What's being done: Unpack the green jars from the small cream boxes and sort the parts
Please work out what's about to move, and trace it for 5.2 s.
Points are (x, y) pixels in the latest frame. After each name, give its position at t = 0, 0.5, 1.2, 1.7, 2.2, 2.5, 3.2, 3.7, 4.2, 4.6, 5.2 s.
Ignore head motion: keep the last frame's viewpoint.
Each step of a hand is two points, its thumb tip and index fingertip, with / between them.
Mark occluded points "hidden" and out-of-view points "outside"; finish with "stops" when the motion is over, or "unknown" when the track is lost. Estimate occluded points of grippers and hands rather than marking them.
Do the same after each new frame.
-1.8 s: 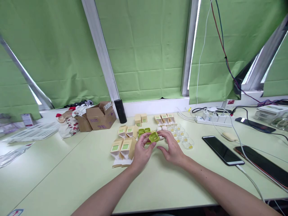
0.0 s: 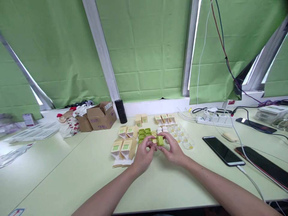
right hand: (160, 147)/(158, 136) (159, 147)/(156, 137) (158, 148)/(155, 139) (158, 148)/(154, 137) (160, 144)/(159, 131) (161, 146)/(157, 134) (163, 142)/(157, 142) (163, 142)/(159, 144) stops

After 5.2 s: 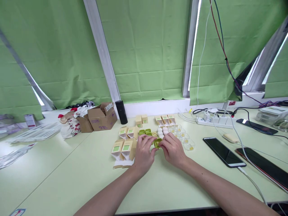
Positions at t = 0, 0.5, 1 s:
green square jar: (158, 143) (157, 143) (151, 138)
left hand: (156, 147)/(157, 138) (155, 146)/(157, 138) (151, 142)/(151, 134)

